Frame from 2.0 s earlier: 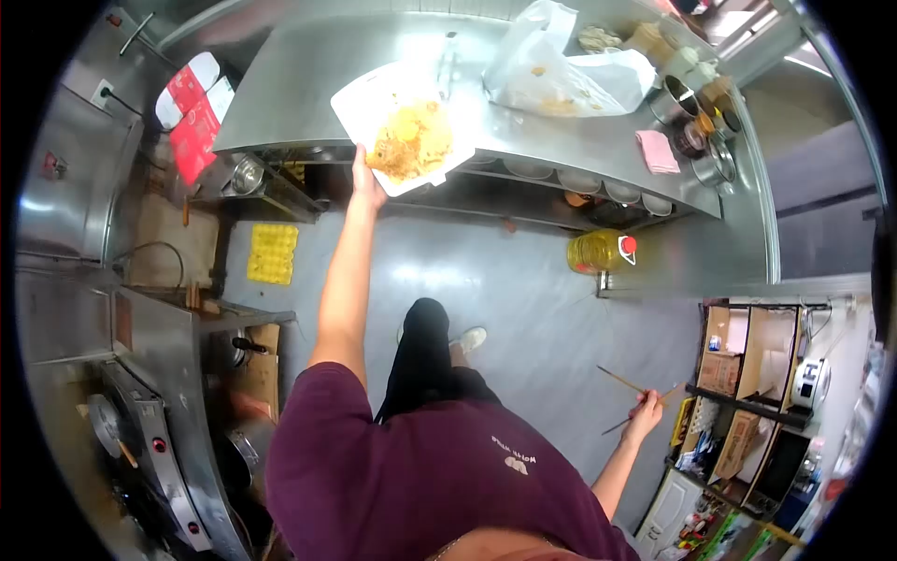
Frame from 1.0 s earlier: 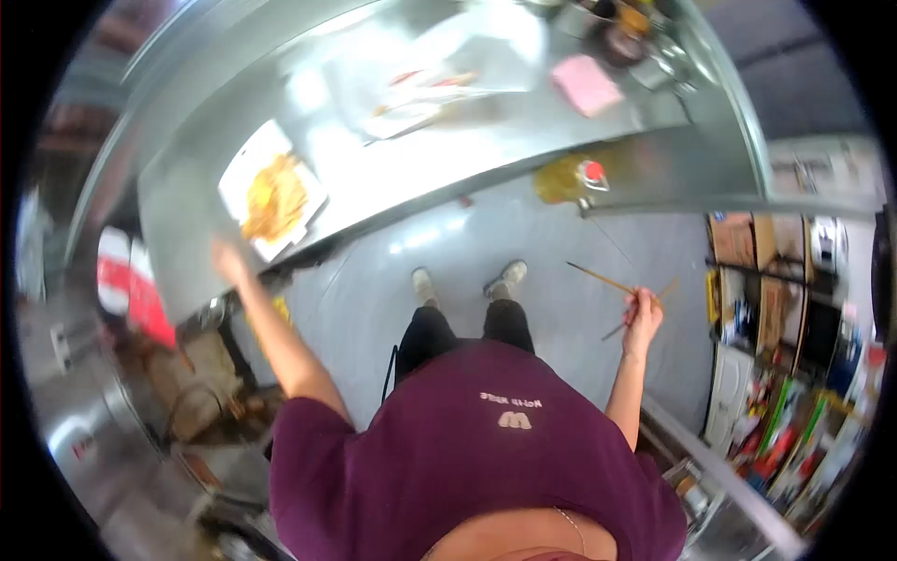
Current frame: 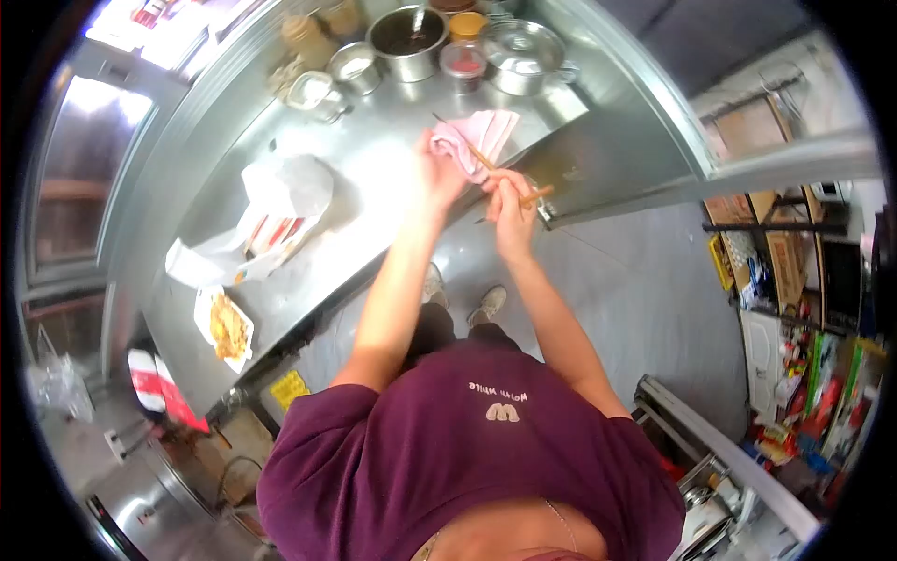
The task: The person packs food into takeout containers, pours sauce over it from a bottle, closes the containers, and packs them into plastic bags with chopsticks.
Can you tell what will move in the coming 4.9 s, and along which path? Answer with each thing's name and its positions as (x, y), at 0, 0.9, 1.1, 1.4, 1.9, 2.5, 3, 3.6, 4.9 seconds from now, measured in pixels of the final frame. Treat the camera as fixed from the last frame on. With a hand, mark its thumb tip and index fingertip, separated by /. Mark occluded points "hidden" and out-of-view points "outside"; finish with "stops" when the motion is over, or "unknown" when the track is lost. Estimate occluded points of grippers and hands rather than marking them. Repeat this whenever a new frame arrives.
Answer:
white foam takeout box of noodles: (224, 327) (224, 327) (224, 327) (224, 327) (224, 327) (224, 327) (224, 327) (223, 324) (239, 316)
pair of long wooden chopsticks: (498, 175) (534, 216) (594, 231) (541, 257) (283, 346) (244, 314) (281, 328) (218, 326) (205, 292)
pink cloth: (474, 142) (521, 198) (472, 153) (451, 161) stops
left hand: (435, 129)/(463, 120) (490, 176)/(512, 170) (439, 147)/(456, 147) (423, 213)/(454, 210) (282, 344)/(302, 336) (241, 374)/(246, 370) (248, 358)/(255, 357) (193, 349)/(196, 343) (210, 357)/(217, 351)
right hand: (505, 183)/(491, 177) (563, 230)/(550, 231) (618, 245)/(595, 237) (555, 230)/(524, 237) (266, 327)/(263, 331) (231, 316)/(243, 307) (268, 320)/(276, 320) (216, 326)/(212, 322) (198, 291)/(203, 288)

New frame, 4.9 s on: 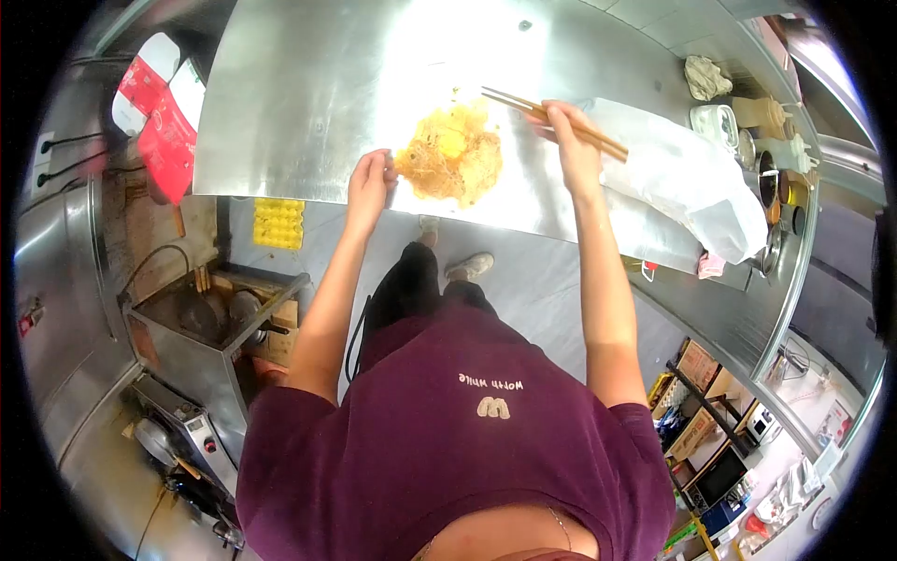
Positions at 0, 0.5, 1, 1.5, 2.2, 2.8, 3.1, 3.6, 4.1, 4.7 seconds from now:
pair of long wooden chopsticks: (556, 122) (540, 186) (542, 173) (505, 213) (523, 191) (513, 172) (532, 184) (553, 224) (533, 182) (547, 188)
left hand: (380, 154)/(389, 154) (377, 96)/(397, 94) (372, 115)/(399, 107) (368, 109)/(395, 96) unknown
right hand: (555, 110)/(544, 107) (541, 179)/(530, 171) (538, 169)/(533, 155) (501, 211)/(494, 198) (519, 177)/(506, 175) (511, 161)/(499, 158) (529, 173)/(519, 170) (557, 213)/(545, 211) (528, 171)/(519, 174) (560, 179)/(547, 175)

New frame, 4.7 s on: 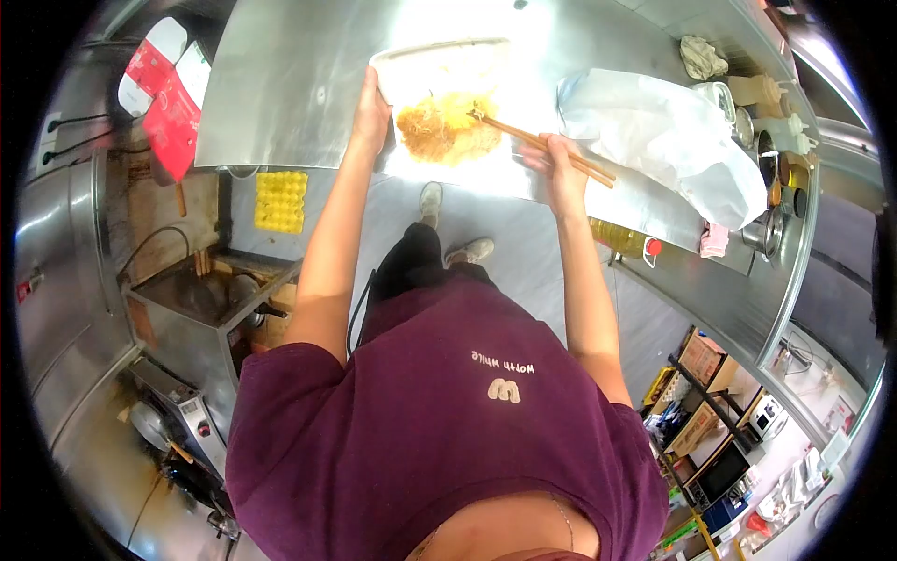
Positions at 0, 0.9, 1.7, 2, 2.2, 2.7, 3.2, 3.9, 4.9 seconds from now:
white foam takeout box of noodles: (446, 111) (451, 131) (453, 106) (452, 105) (454, 113) (454, 106) (425, 81) (660, 256) (565, 534)
pair of long wooden chopsticks: (542, 147) (566, 149) (558, 128) (563, 132) (546, 138) (519, 169) (514, 158) (629, 420) (516, 548)
left hand: (369, 67)/(397, 58) (380, 95)/(409, 94) (380, 59)/(382, 53) (374, 58)/(384, 65) (376, 60)/(402, 61) (381, 83)/(405, 90) (351, 77)/(398, 73) (658, 177)/(664, 210) (593, 529)/(579, 528)
right hand: (555, 137)/(542, 135) (565, 135)/(551, 135) (578, 123)/(566, 119) (577, 122)/(562, 118) (569, 127)/(551, 125) (518, 127)/(506, 131) (511, 116)/(497, 112) (656, 469)/(653, 447) outside

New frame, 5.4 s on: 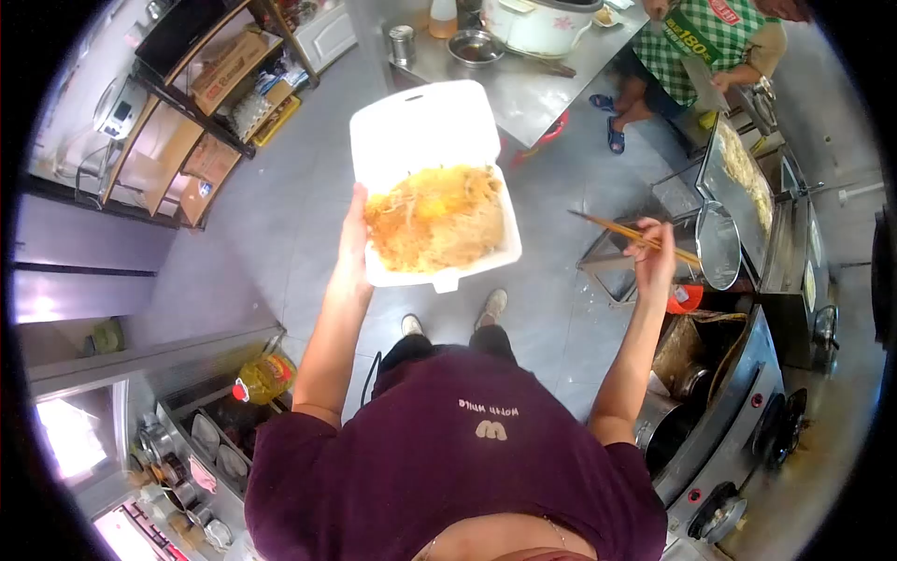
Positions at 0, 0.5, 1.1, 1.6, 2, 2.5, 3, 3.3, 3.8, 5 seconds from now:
white foam takeout box of noodles: (432, 188) (363, 151) (305, 131) (304, 100) (299, 135) (299, 140) (295, 139) (292, 138) (294, 139) (297, 127)
pair of long wooden chopsticks: (638, 238) (538, 121) (532, 136) (517, 130) stops
squeeze bottle of amber sauce: (443, 17) (443, 17) (443, 17) (439, 8) outside outside outside outside outside outside
left hand: (363, 181)/(407, 183) (309, 174)/(339, 163) (256, 162)/(286, 147) (265, 139)/(288, 123) (260, 179)/(283, 157) (260, 186)/(280, 162) (258, 184)/(281, 156) (255, 185)/(277, 158) (259, 187)/(277, 157) (258, 173)/(275, 162)
right hand: (671, 228)/(647, 232) (529, 128)/(534, 125) (502, 118)/(518, 108) (431, 17)/(453, 7) (418, 12)/outside (374, 14)/(351, 18) (354, 6)/(331, 12) (303, 20)/(279, 30) outside (417, 6)/outside

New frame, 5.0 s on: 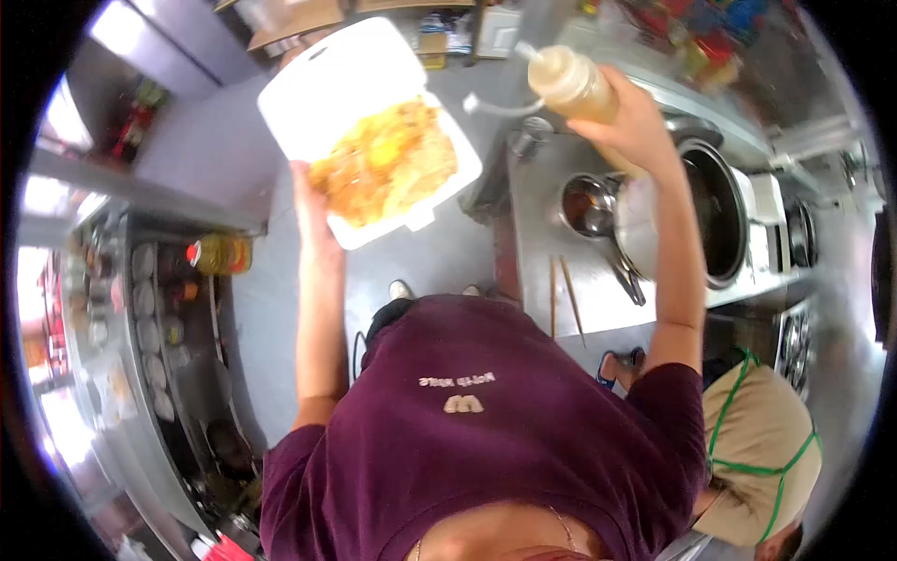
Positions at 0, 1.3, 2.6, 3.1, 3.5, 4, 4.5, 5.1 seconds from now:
white foam takeout box of noodles: (371, 136) (236, 249) (145, 391) (131, 404) (122, 370) (91, 375) (105, 406) (122, 382)
squeeze bottle of amber sauce: (589, 98) (541, 183) hidden hidden hidden hidden hidden hidden
white plastic bag: (109, 393) (109, 393) (109, 393) (109, 393) (104, 390) (128, 381) (116, 368) (119, 383)
red-and-white wrapped disposable chopsticks: hidden hidden hidden (94, 388) (94, 388) (112, 397) (86, 412) (86, 412)
left hand: (297, 159)/(331, 148) (170, 334)/(193, 263) (152, 395)/(147, 413) (136, 415)/(136, 419) (99, 387)/(99, 386) (129, 381)/(129, 380) (114, 393)/(114, 386) (118, 406)/(122, 406)
right hand: (581, 119)/(588, 74) (289, 228)/(268, 214) (140, 381)/(147, 383) (130, 394)/(134, 390) (124, 362)/(129, 356) (93, 359)/(100, 351) (99, 393)/(109, 393) (114, 362)/(118, 361)

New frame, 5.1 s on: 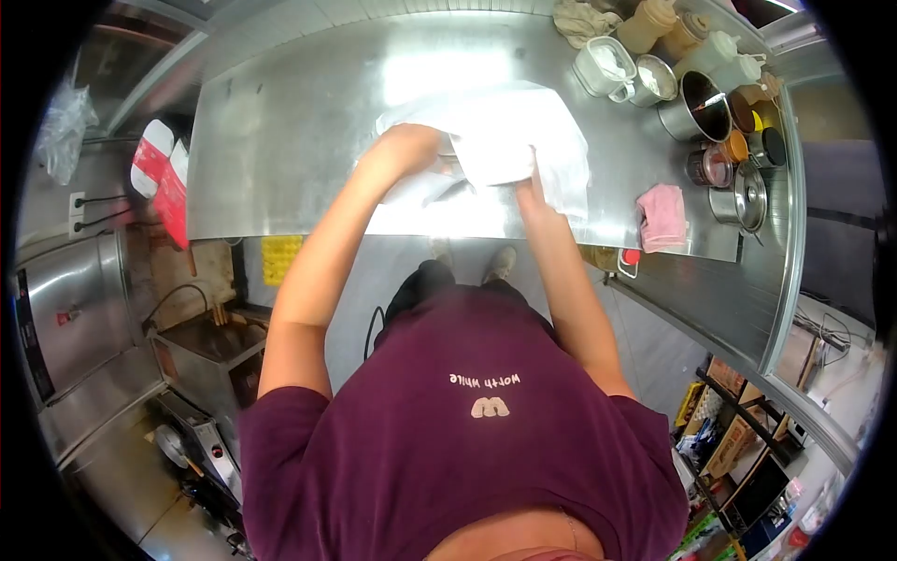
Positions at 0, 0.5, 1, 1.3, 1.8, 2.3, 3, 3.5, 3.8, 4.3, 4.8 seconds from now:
white foam takeout box of noodles: (491, 149) (481, 124) (470, 129) (482, 123) (481, 119) (504, 167) (480, 154) (486, 143) (479, 162) (464, 167) (463, 164)
white plastic bag: (493, 147) (495, 138) (492, 143) (497, 138) (480, 100) (511, 165) (504, 129) (501, 126) (495, 173) (488, 194) (476, 134)
left hand: (443, 152)/(438, 152) (413, 127)/(368, 76) (413, 164)/(403, 154) (372, 116)/(377, 106) (369, 44)/(352, 23) (394, 158)/(364, 88) (418, 101)/(389, 28) (401, 90)/(406, 49) (370, 202)/(372, 151) (368, 235)/(347, 172) (371, 101)/(366, 72)
right hand: (538, 137)/(531, 126) (509, 98)/(514, 97) (491, 133)/(508, 112) (560, 213)/(629, 187) (619, 30)/(615, 48) (650, 191)/(653, 166) (640, 125)/(635, 103) (622, 119)/(615, 81) (659, 221)/(652, 190) (632, 242)/(632, 233) (586, 113)/(580, 63)

